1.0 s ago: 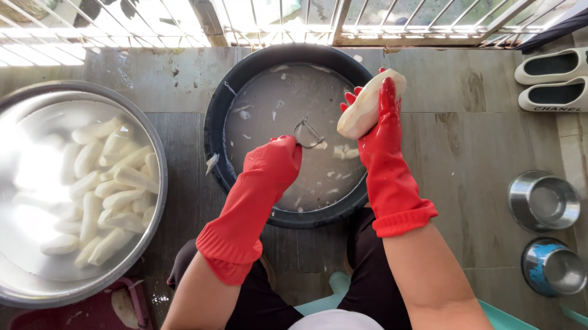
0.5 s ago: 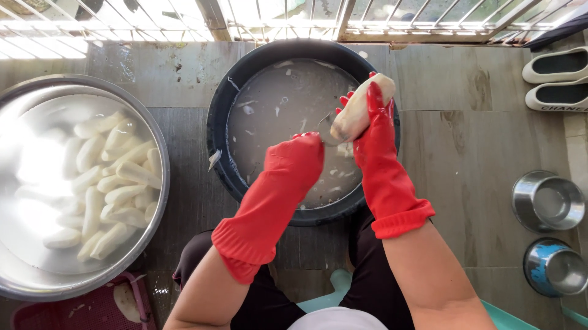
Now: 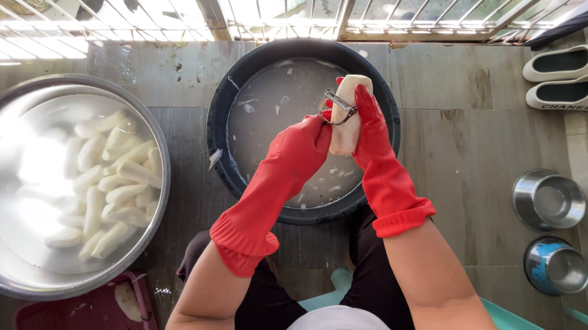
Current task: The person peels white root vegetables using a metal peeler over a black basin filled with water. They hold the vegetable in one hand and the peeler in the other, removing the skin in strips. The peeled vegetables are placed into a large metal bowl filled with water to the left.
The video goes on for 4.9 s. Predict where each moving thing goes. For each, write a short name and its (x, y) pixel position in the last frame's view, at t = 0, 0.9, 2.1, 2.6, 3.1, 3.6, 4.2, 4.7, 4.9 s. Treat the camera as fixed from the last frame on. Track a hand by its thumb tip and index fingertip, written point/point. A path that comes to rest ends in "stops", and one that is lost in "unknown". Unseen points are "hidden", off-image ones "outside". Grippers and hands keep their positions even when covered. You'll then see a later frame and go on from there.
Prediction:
white root vegetable: (349, 114) (372, 108) (351, 115) (362, 111) (371, 111) (374, 113) (372, 114) (361, 114) (365, 109)
metal peeler: (336, 111) (337, 138) (338, 118) (346, 131) (353, 138) (350, 142) (316, 131) (344, 113) (337, 128)
left hand: (328, 127)/(324, 141) (328, 155)/(320, 162) (332, 134)/(323, 145) (336, 145)/(328, 151) (334, 155)/(331, 157) (327, 150)/(326, 156) (302, 131)/(301, 142) (328, 133)/(322, 146) (324, 142)/(314, 153)
right hand: (361, 85)/(348, 84) (399, 85)/(376, 77) (371, 85)/(359, 76) (389, 86)/(376, 78) (400, 90)/(381, 86) (394, 105)/(379, 94) (403, 92)/(379, 94) (379, 79)/(352, 82) (388, 78)/(363, 74)

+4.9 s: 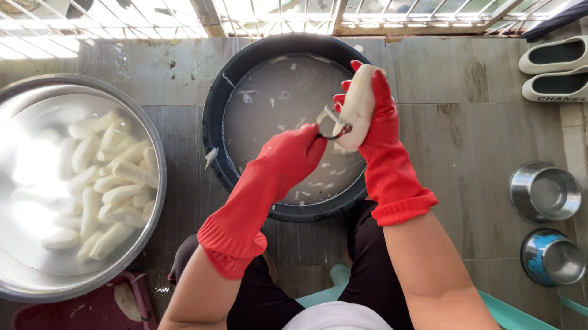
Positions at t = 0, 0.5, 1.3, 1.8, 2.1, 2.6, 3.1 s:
white root vegetable: (359, 107) (358, 106) (354, 100) (344, 108) (345, 107) (341, 106) (349, 104)
metal peeler: (332, 126) (332, 131) (320, 116) (334, 101) (333, 116) (321, 107) (325, 132)
left hand: (319, 141)/(309, 152) (319, 147)/(311, 155) (346, 134)/(336, 130) (326, 117)/(323, 134) (326, 130)/(320, 147) (315, 127)/(310, 143) (315, 144)/(310, 160)
right hand: (382, 75)/(357, 72) (384, 78)/(362, 68) (373, 77)/(349, 66) (364, 91)/(346, 87) (356, 103)/(342, 84) (362, 82)/(339, 82) (352, 89)/(340, 88)

